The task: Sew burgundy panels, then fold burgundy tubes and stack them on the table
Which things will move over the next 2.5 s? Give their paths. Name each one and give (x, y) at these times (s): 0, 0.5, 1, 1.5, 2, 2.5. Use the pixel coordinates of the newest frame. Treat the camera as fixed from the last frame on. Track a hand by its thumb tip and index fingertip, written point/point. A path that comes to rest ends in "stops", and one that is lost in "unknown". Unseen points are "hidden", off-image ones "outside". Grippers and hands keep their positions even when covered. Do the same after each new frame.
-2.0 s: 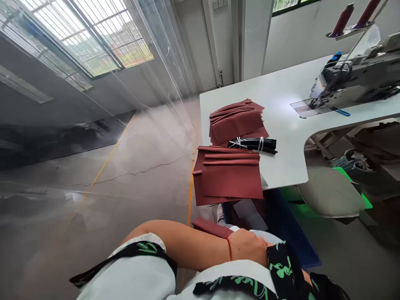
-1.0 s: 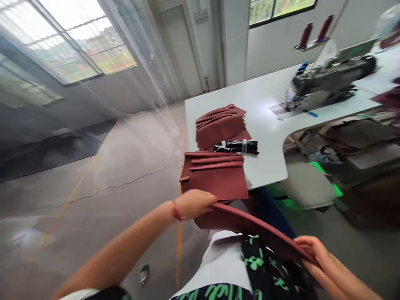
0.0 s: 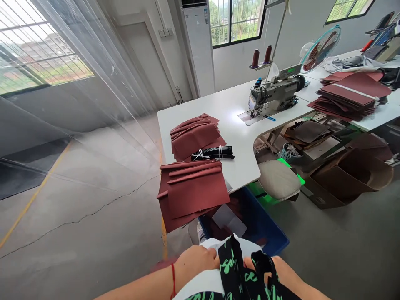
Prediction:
burgundy panel with tube edge: (228, 271) (197, 201) (194, 137) stops
burgundy panel with tube edge: (197, 193) (197, 193) (197, 193) (195, 178) (194, 184) (191, 191)
black plastic strip: hidden hidden hidden (236, 156) (259, 190) (243, 196)
left hand: (213, 265)/(213, 266) (180, 189)/(183, 187) (193, 143)/(194, 136) (202, 168)/(201, 164) (203, 175)/(204, 172) (200, 182)/(198, 180)
right hand: (255, 271)/(255, 279) (258, 197)/(256, 194) (229, 155)/(230, 152) (251, 160)/(250, 161) (267, 199)/(264, 194) (268, 217)/(261, 205)

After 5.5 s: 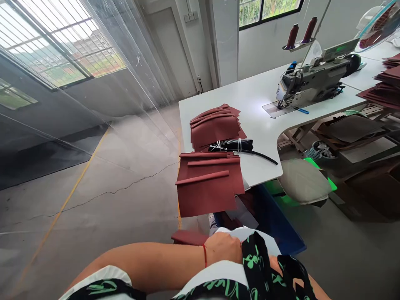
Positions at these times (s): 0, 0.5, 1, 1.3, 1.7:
burgundy panel with tube edge: (209, 242) (212, 237) (237, 235) (247, 232) (252, 227)
left hand: (238, 250)/(233, 253) (237, 248)/(232, 248) (225, 237)/(220, 229) (200, 214)/(184, 209) (206, 223)/(201, 222)

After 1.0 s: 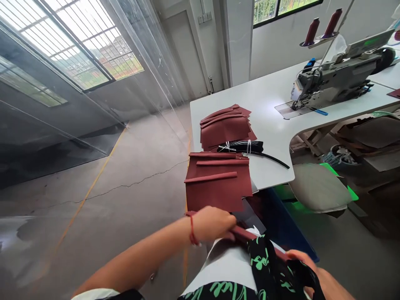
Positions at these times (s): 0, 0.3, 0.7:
burgundy panel with tube edge: (244, 237) (254, 234) (260, 230)
left hand: (232, 237)/(226, 229) (208, 212)/(193, 205) (214, 221)/(208, 220)
right hand: (299, 276)/(287, 255) (327, 258)/(338, 269) (322, 247)/(326, 258)

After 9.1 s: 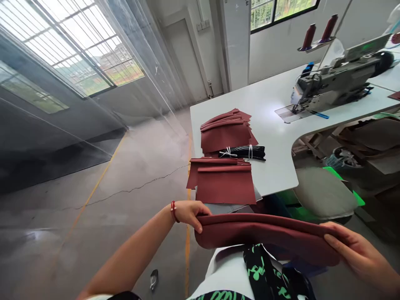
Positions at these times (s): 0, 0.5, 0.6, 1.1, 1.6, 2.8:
burgundy panel with tube edge: (266, 233) (239, 243) (238, 247) (213, 130) (222, 128) (224, 136)
burgundy panel with tube edge: (225, 185) (225, 185) (225, 185) (225, 185) (225, 185) (228, 209)
black plastic strip: hidden hidden hidden hidden (262, 159) (275, 210)
left hand: (204, 238)/(212, 229) (236, 256)/(234, 249) (236, 258)/(231, 254) (203, 130)/(203, 127) (225, 143)/(227, 136) (231, 191)/(234, 185)
right hand: (323, 235)/(314, 234) (272, 267)/(269, 267) (270, 270)/(267, 270) (270, 171)/(269, 170) (272, 164)/(273, 164) (314, 241)/(302, 231)

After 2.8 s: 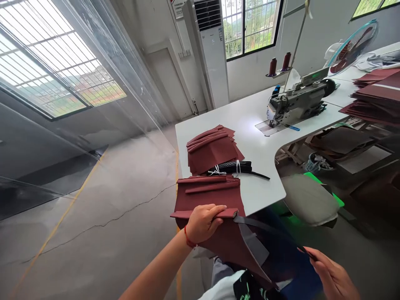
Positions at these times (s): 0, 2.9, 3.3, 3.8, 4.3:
burgundy panel with tube edge: (222, 238) (245, 298) (230, 268) (221, 274) (220, 283)
left hand: (223, 218)/(226, 209) outside/(248, 291) (246, 285)/(241, 277) outside/(241, 297) outside
right hand: (312, 260)/(299, 249) (273, 298)/outside unknown

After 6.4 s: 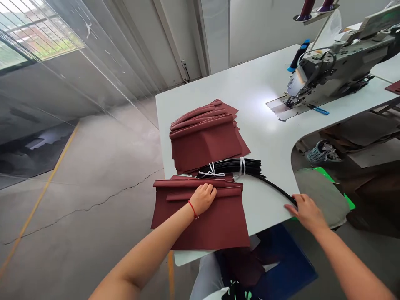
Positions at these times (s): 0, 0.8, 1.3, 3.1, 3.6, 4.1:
burgundy panel with tube edge: (209, 219) outside outside outside outside outside
black plastic strip: (270, 183) outside hidden hidden hidden hidden
left hand: (214, 196)/(215, 193) outside/(229, 272) outside outside outside outside
right hand: (293, 202)/(295, 202) outside outside outside outside outside

